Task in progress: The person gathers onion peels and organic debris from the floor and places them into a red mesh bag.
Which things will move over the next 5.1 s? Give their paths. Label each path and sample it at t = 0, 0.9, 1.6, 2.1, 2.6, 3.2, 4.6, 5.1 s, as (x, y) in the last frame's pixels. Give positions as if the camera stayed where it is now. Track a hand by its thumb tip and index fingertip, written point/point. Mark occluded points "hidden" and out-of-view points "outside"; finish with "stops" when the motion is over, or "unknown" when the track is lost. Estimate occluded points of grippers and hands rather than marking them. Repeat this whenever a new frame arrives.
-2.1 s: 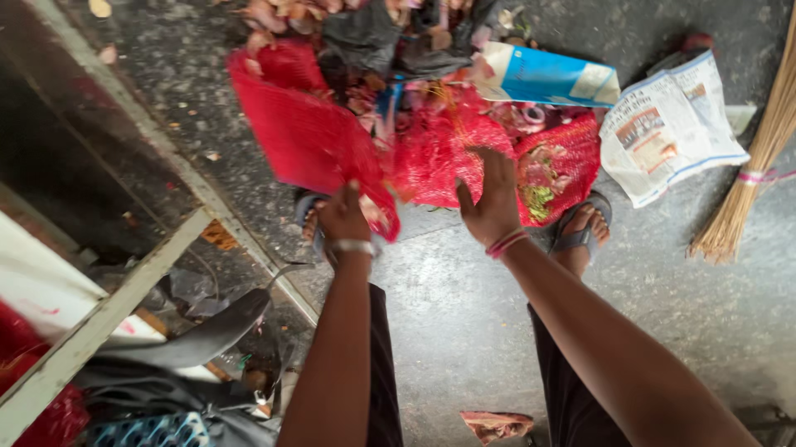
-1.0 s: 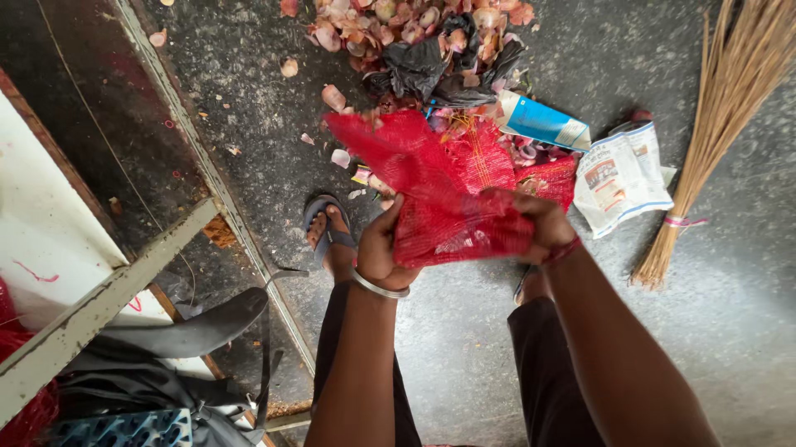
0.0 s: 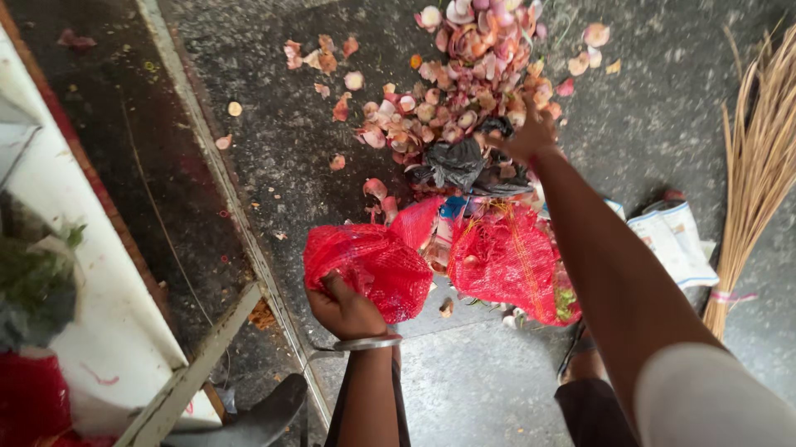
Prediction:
red mesh bag: (369, 267) (423, 233) (475, 244) (640, 275) (575, 260) (344, 86) (397, 123) (377, 107)
crumpled black plastic bag: (466, 164) (603, 251) (521, 285) (545, 300) (578, 321) hidden hidden hidden
onion peels: (466, 81) (466, 81) (466, 81) (466, 81) (466, 81) outside (552, 166) (467, 168)
left hand: (328, 275)/(327, 263) (437, 259)/(426, 238) (529, 286)/(527, 264) (728, 359)/(717, 343) (576, 344)/(553, 326) (357, 119)/(366, 115) (461, 182)/(462, 191) (428, 163)/(422, 145)
right hand: (484, 146)/(529, 99) (562, 207)/(569, 189) (492, 256)/(489, 242) (549, 249)/(539, 236) (478, 297)/(468, 287) (460, 33)/outside (540, 247)/(512, 205) (457, 221)/(439, 197)

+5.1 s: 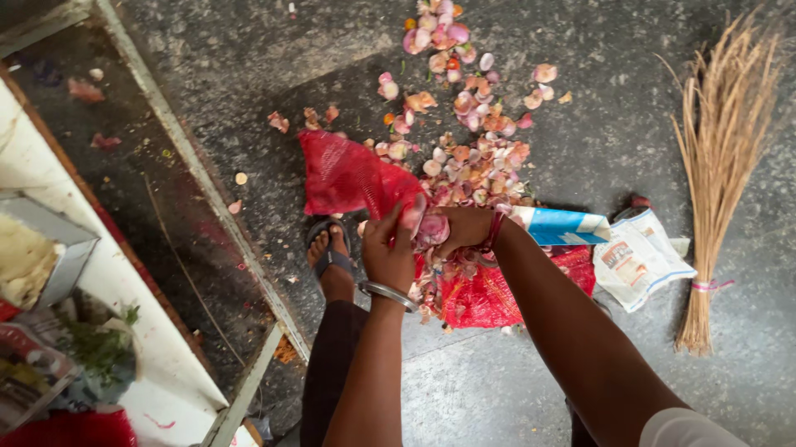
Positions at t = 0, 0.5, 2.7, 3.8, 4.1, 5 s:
red mesh bag: (358, 180) (351, 181) (388, 192) (407, 187) (391, 184) (366, 166)
torn red mesh sack: (510, 292) (510, 292) (517, 294) (553, 291) (540, 306) (450, 272)
crumpled black plastic bag: hidden hidden (459, 243) (493, 229) hidden hidden
onion peels: (433, 230) (456, 142) (456, 142) (625, 280) (602, 301) (499, 158)
left hand: (406, 221)/(400, 205) (400, 230)/(398, 206) (379, 238)/(376, 227) (437, 238)/(433, 225) (444, 237)/(442, 224) (422, 219)/(417, 207)
right hand: (440, 260)/(423, 239) (398, 217)/(394, 203) (500, 279)/(519, 256) (574, 257)/(581, 236) (517, 233)/(519, 212) (419, 212)/(418, 199)

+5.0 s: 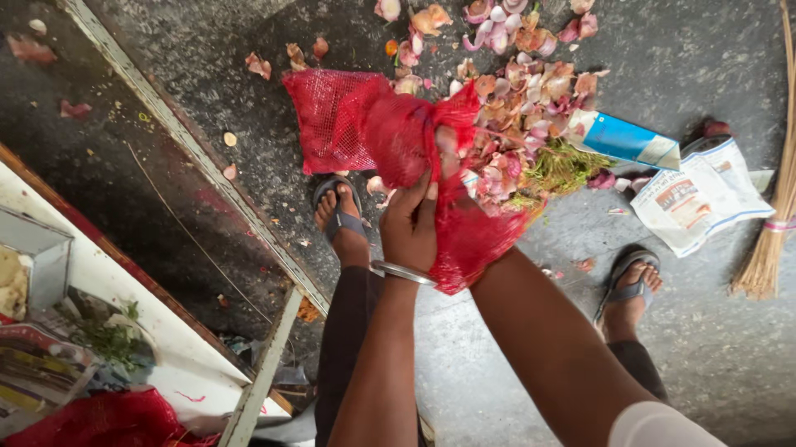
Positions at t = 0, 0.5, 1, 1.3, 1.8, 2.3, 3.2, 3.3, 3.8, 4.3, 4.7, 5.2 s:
red mesh bag: (361, 124) (378, 128) (374, 126) (402, 142) (381, 149) (401, 144) (412, 134) (411, 130) (390, 125) (396, 125) (377, 125) (374, 123)
torn red mesh sack: (473, 223) (482, 206) (502, 260) hidden hidden hidden hidden hidden hidden hidden hidden hidden
flattened blue and white carton piece: (465, 233) (465, 233) (465, 233) (465, 233) (465, 233) (506, 224) (666, 187) (663, 185) (532, 178) (518, 201) (478, 161) (431, 228)
onion peels: (522, 106) (522, 106) (522, 106) (522, 106) (522, 106) (522, 106) (522, 106) (522, 106) (626, 155) (597, 169) (530, 111) (432, 162)
left hand: (434, 187)/(428, 169) (414, 182)/(414, 165) (426, 181)/(424, 165) (501, 223)/(506, 204) (332, 187)/(341, 174) (361, 181)/(369, 168) (456, 176)/(444, 155) (456, 174)/(445, 154) (393, 166)/(387, 153) (450, 160)/(453, 149) (408, 148)/(406, 134) (404, 156)/(407, 144)
right hand: (434, 160)/(434, 144) (439, 162)/(429, 149) (493, 219)/(481, 210) (439, 169)/(436, 165) (501, 201)/(488, 191) (450, 193)/(475, 167) (688, 169)/(748, 172) (672, 182)/(730, 188) (545, 189)/(625, 180) (523, 192)/(607, 192) (502, 147)/(581, 125) (429, 216)/(436, 191)

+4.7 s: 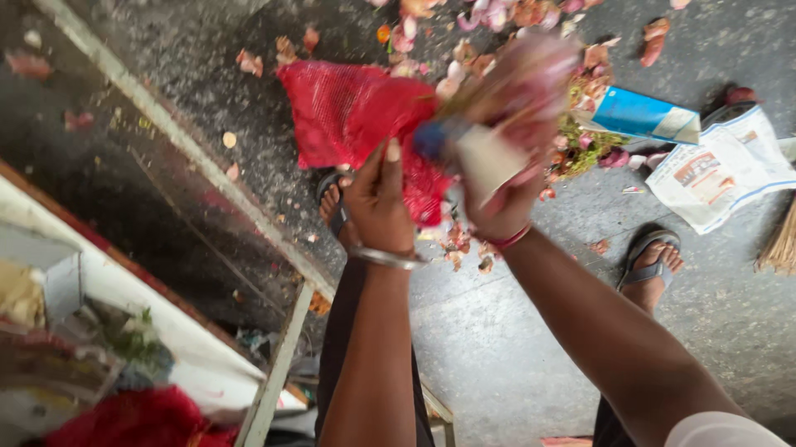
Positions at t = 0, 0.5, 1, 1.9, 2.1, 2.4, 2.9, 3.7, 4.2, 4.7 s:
red mesh bag: (363, 124) (359, 123) (380, 132) (404, 139) (385, 118) (370, 108) (403, 124) (403, 117) (399, 123) (374, 110)
blue and white carton: (641, 117) (641, 117) (641, 117) (641, 117) (641, 117) (641, 117) (641, 117) (642, 120) (615, 191) (490, 220)
flattened blue and white carton piece: (470, 155) (428, 225) hidden hidden hidden hidden hidden hidden hidden hidden
onion peels: (522, 99) (423, 159) (512, 95) stops
left hand: (396, 147)/(394, 132) (391, 156)/(395, 142) (499, 196)/(500, 186) (530, 206)/(532, 186) (495, 193)/(496, 172) (497, 188)/(499, 170) (540, 230)/(546, 214) (486, 191)/(484, 171) (480, 184)/(471, 160) (471, 186)/(466, 177)
right hand: (494, 140)/(577, 111) (424, 214)/(429, 188) (417, 167)/(414, 158) (425, 164)/(420, 159) (432, 158)/(423, 157) (458, 162)/(448, 169) (441, 144)/(434, 138) (624, 152)/(647, 120) (577, 224)/(565, 189) (528, 276)/(524, 247)

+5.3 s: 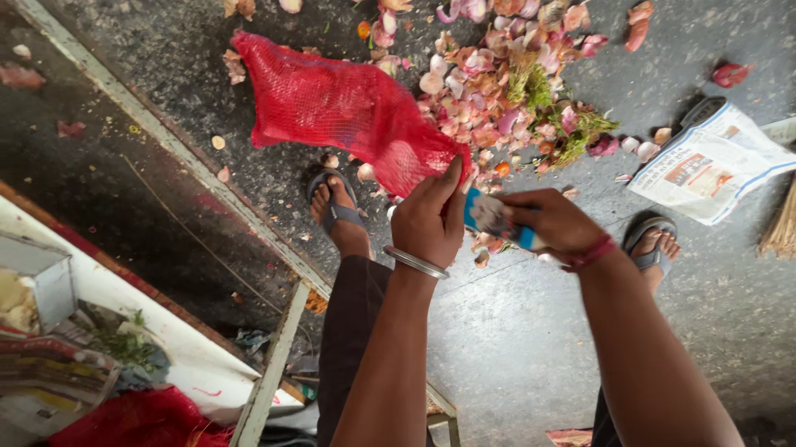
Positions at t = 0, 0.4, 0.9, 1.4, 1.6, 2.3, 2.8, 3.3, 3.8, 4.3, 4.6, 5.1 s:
red mesh bag: (348, 112) (363, 118) (372, 124) (375, 128) (387, 129) (353, 88) (362, 86) (376, 92) (374, 90) (391, 93) (396, 99) (375, 98)
blue and white carton: (491, 217) (506, 208) (379, 133) (344, 129) (316, 101) (325, 78) (344, 74) (357, 83) (361, 85) (395, 85) (411, 86) (361, 89)
onion peels: (491, 93) (491, 93) (491, 93) (491, 93) (491, 93) (510, 58) (510, 119) (500, 175) (525, 159) (518, 138) (488, 138) (545, 123)
clump of green herb stems: (556, 112) (556, 112) (556, 112) (556, 112) (556, 112) (556, 112) (556, 112) (556, 112) (556, 112) (544, 126) (501, 146) (579, 111)
left hand: (465, 187)/(466, 157) (491, 204)/(501, 176) (506, 213)/(509, 188) (515, 208)/(523, 182) (522, 215)/(528, 185) (436, 170)/(426, 149) (446, 166)/(433, 143) (501, 178)/(488, 140) (467, 161)/(459, 134) (470, 171)/(461, 148) (462, 181)/(453, 161) (459, 172)/(442, 145)
right hand: (510, 213)/(498, 208) (561, 219)/(545, 211) (447, 150)/(433, 141) (435, 153)/(423, 144) (413, 122)/(404, 114) (476, 105)/(507, 44) (496, 132)/(493, 104) (496, 182)/(485, 163) (497, 152)/(482, 139) (490, 162)/(545, 116) (459, 170)/(471, 143) (559, 146)/(548, 115)

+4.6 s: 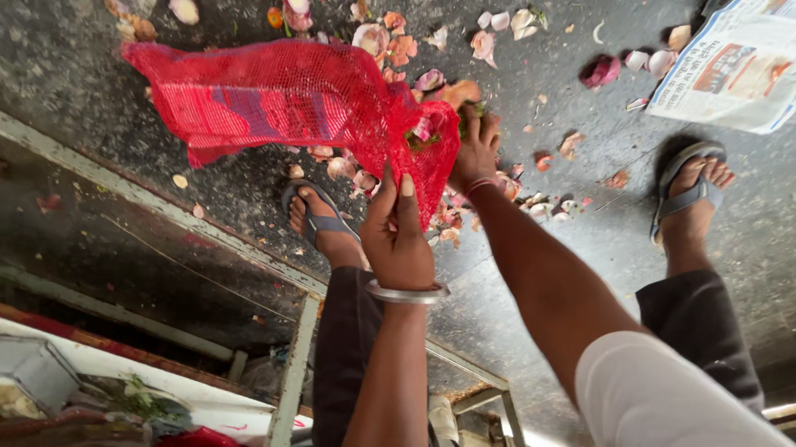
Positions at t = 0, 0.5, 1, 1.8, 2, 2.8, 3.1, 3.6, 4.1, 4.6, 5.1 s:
red mesh bag: (298, 109) (276, 114) (228, 123) outside outside outside outside outside outside (50, 247) (74, 208)
blue and white carton: (249, 112) (227, 122) (185, 131) hidden hidden hidden hidden hidden hidden hidden hidden
onion peels: (463, 106) (511, 77) (411, 102) (411, 102) (411, 102) (233, 131) (101, 208) (101, 208) (223, 170) (285, 218) (342, 200)
clump of green herb stems: (470, 115) (528, 60) (353, 148) hidden hidden outside outside outside outside (23, 280) (89, 227)
left hand: (405, 184)/(395, 160) (398, 174)/(377, 144) (392, 190)/(372, 157) outside outside outside outside outside outside (40, 317)/(25, 276) (90, 281)/(71, 245)
right hand: (438, 151)/(442, 117) (526, 105)/(505, 68) (366, 125)/(354, 99) (343, 172)/(330, 154) (295, 168)/(291, 138) (324, 118)/(309, 109) (223, 185)/(215, 179) (246, 187)/(238, 182) (415, 127)/(401, 112) (389, 213)/(379, 201) (356, 230)/(344, 221)

